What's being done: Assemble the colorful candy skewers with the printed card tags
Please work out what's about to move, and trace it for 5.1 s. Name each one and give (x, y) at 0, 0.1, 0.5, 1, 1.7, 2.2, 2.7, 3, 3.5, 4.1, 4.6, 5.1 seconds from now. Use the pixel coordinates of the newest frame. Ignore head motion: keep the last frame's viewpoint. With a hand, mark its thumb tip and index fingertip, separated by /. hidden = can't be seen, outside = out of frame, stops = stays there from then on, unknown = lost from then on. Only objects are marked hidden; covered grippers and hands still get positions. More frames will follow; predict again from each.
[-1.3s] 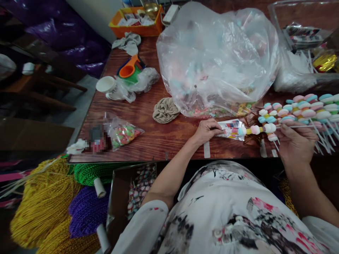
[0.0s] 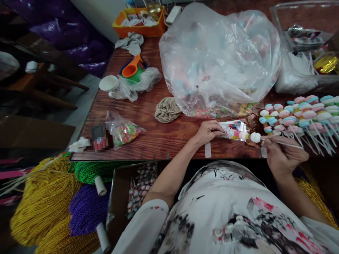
marshmallow skewer with white end candies: (245, 135) (244, 136) (241, 135) (243, 132) (248, 133) (247, 134) (246, 131) (246, 135) (244, 145) (241, 147) (237, 144) (235, 140)
printed clear candy wrapper: (232, 132) (232, 132) (231, 132) (232, 132) (235, 131) (234, 132) (236, 132) (237, 138) (237, 148) (235, 151) (234, 144) (232, 141)
white marshmallow: (256, 136) (254, 137) (251, 134) (254, 133) (262, 133) (261, 135) (257, 128) (255, 132) (252, 140) (249, 141) (244, 141) (242, 144)
left hand: (227, 135)/(223, 134) (227, 135)/(223, 134) (225, 134)/(222, 134) (227, 134)/(230, 129) (236, 132)/(229, 129) (234, 134)/(229, 132) (240, 141)/(241, 133) (246, 154)/(248, 132) (251, 170)/(252, 145) (245, 172)/(239, 157) (248, 159)/(242, 147) (234, 147)/(230, 138)

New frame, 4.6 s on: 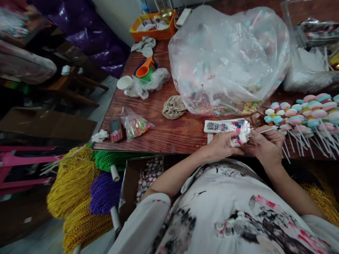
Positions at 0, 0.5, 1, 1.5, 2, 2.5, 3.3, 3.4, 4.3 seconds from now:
marshmallow skewer with white end candies: (238, 140) (236, 137) (234, 146) (235, 138) (232, 141) (234, 151) (229, 152) (229, 152) (232, 153)
printed clear candy wrapper: (235, 141) (234, 138) (232, 146) (232, 140) (230, 142) (232, 153) (227, 153) stops
white marshmallow: (244, 138) (242, 140) (240, 143) (243, 135) (236, 140) (238, 148) (231, 150) (231, 151) (237, 148)
left hand: (247, 155)/(243, 144) (235, 143)/(232, 135) (242, 168)/(239, 152) (245, 150)/(235, 138) (239, 155)/(237, 134) (242, 173)/(236, 164) (225, 148)/(228, 149) (225, 149)/(227, 151) (235, 172)/(236, 154)

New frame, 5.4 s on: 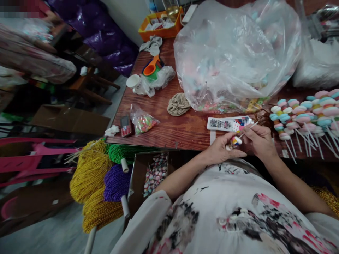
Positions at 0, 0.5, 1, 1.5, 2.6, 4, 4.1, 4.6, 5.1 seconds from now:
marshmallow skewer with white end candies: (235, 143) (228, 144) (222, 147) (217, 147) (227, 144) (229, 149) (228, 149) (221, 151) (227, 145)
printed clear candy wrapper: (234, 143) (227, 145) (221, 148) (216, 148) (227, 145) hidden hidden hidden (227, 145)
white marshmallow: hidden (239, 137) (266, 106) (221, 98) stops
left hand: (248, 155)/(244, 144) (236, 144)/(233, 149) (225, 139)/(235, 138) (220, 140)/(229, 139) (233, 136)/(234, 141) (233, 154)/(226, 158) (227, 147)/(225, 150) (224, 156)/(223, 159) (230, 144)/(230, 147)
right hand: (243, 130)/(241, 138) (241, 139)/(239, 140) (273, 107)/(270, 102) (235, 94)/(225, 86) (230, 132)/(232, 136) (237, 144)/(238, 150) (233, 146)/(238, 153) (228, 151)/(229, 156) (258, 140)/(255, 140)

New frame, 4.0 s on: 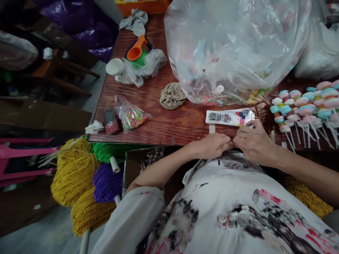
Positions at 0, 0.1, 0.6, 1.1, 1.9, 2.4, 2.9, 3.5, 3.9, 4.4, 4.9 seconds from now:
marshmallow skewer with white end candies: (231, 144) (229, 144) (221, 147) (229, 140) (223, 139) (224, 139) (225, 137) (228, 137) (226, 158) (232, 130) (229, 117)
printed clear candy wrapper: hidden hidden hidden (228, 140) (223, 140) (224, 140) (224, 138) (227, 138) (224, 158) (231, 130) (229, 116)
gold twist tie: hidden hidden hidden hidden hidden (255, 108) (237, 123) (239, 126) (242, 145) hidden hidden
left hand: (236, 150)/(227, 154) (229, 142)/(226, 145) (226, 151)/(224, 154) (233, 139)/(231, 142) (233, 128)/(231, 130) (235, 125)/(234, 127) (235, 125)/(235, 129) (238, 129)/(236, 135) (238, 157)/(239, 158) (231, 134)/(227, 133) (236, 139)/(226, 90)
right hand: (239, 139)/(240, 144) (235, 141)/(239, 148) (229, 147)/(229, 151) (258, 134)/(255, 133) (270, 113)/(264, 111) (259, 112)/(254, 111) (241, 125)/(231, 121) (239, 132)/(239, 133) (253, 158)/(242, 158) (239, 133)/(239, 134) (236, 128)/(233, 131)

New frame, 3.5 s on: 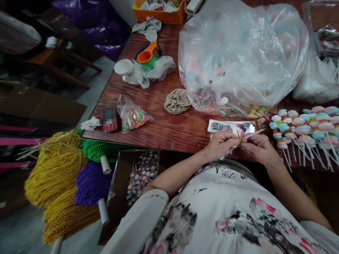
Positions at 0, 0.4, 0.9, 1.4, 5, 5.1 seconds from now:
marshmallow skewer with white end candies: (230, 148) (227, 170) (234, 142) (235, 131) hidden hidden
printed clear candy wrapper: (229, 150) (226, 170) (234, 142) (235, 130) hidden hidden
printed clear candy wrapper: hidden hidden hidden hidden (241, 134) (248, 131)
gold twist tie: (241, 139) (243, 158) hidden hidden hidden hidden
left hand: (241, 142)/(238, 147) (240, 171)/(241, 171) (234, 147)/(230, 145) (242, 154)/(234, 106) (228, 135)/(230, 135) (235, 131)/(237, 132)
right hand: (241, 144)/(240, 145) (254, 172)/(243, 171) (241, 146)/(241, 147) (240, 142)/(237, 144) (254, 144)/(268, 128) (251, 144)/(261, 130)

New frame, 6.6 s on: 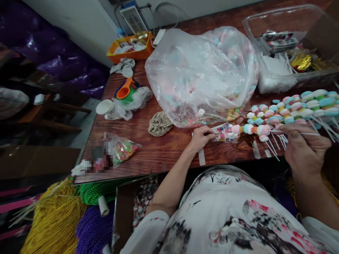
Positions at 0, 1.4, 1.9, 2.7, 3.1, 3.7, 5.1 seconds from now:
marshmallow skewer with pink end candies: (254, 130) (246, 141) (234, 139) (228, 134) (227, 143) (224, 144) (210, 162)
printed clear candy wrapper: (224, 134) (225, 139) (225, 138) (227, 134) (226, 142) (223, 144) (209, 163)
left hand: (217, 136)/(215, 136) (217, 138)/(217, 138) (216, 137)/(217, 137) (225, 140)/(223, 136) (235, 152)/(233, 143) (237, 161)/(233, 152) (222, 152)/(219, 154)
right hand: (290, 131)/(288, 129) (276, 141)/(272, 139) (264, 138)/(259, 137) (245, 132)/(241, 130) (236, 140)/(231, 141) (242, 131)/(240, 131) (224, 146)/(219, 143)

